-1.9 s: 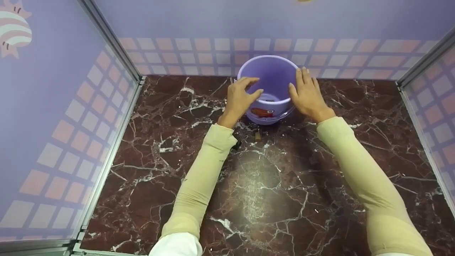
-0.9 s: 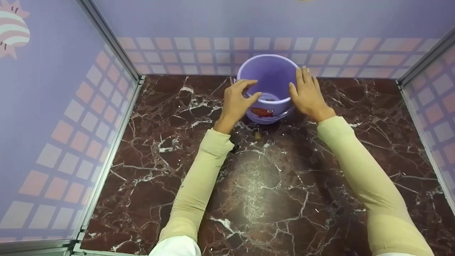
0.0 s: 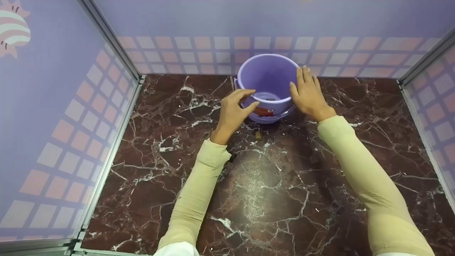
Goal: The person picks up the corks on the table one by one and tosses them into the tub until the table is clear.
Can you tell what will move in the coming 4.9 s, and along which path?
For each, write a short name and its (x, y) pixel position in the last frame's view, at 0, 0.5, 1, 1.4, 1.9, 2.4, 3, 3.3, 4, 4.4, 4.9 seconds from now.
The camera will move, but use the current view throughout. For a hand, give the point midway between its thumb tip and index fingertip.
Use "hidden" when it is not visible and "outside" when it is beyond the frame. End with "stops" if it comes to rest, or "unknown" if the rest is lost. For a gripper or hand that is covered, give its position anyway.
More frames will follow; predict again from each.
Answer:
left hand: (254, 95) (251, 102) (252, 106) (252, 110) (253, 115) (253, 119) (254, 124) (255, 126) (256, 130) stops

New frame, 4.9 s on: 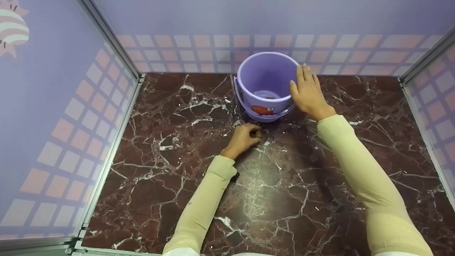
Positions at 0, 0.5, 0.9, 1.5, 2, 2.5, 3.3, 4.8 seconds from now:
small brown cork: (259, 134) (259, 134) (258, 134) (256, 132) (256, 130) (257, 128) (259, 121) (262, 95)
left hand: (256, 131) (258, 131) (257, 130) (254, 129) (254, 126) (256, 123) (258, 117) (262, 91)

